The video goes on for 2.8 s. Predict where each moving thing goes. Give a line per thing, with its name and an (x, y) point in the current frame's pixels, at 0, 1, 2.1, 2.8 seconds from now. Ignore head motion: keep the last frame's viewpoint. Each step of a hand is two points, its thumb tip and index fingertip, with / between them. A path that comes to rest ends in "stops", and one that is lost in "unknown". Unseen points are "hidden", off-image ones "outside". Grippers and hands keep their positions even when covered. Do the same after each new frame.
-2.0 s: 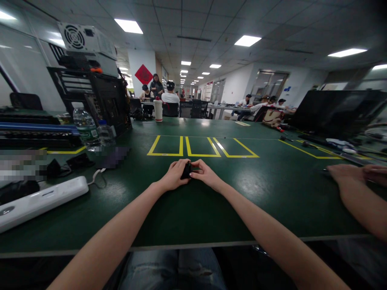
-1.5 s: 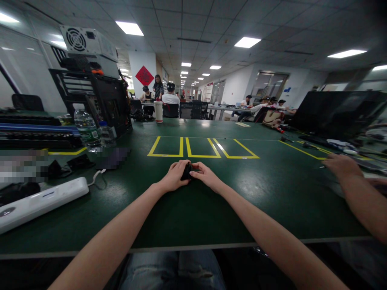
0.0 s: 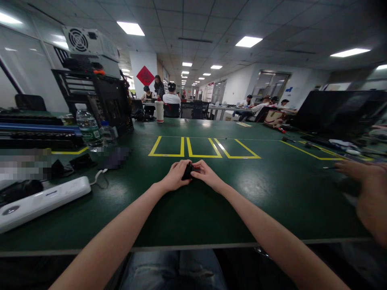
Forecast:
right hand: (193, 174)/(194, 167) (193, 173)/(193, 165) (193, 173)/(194, 166) (201, 177)/(204, 167)

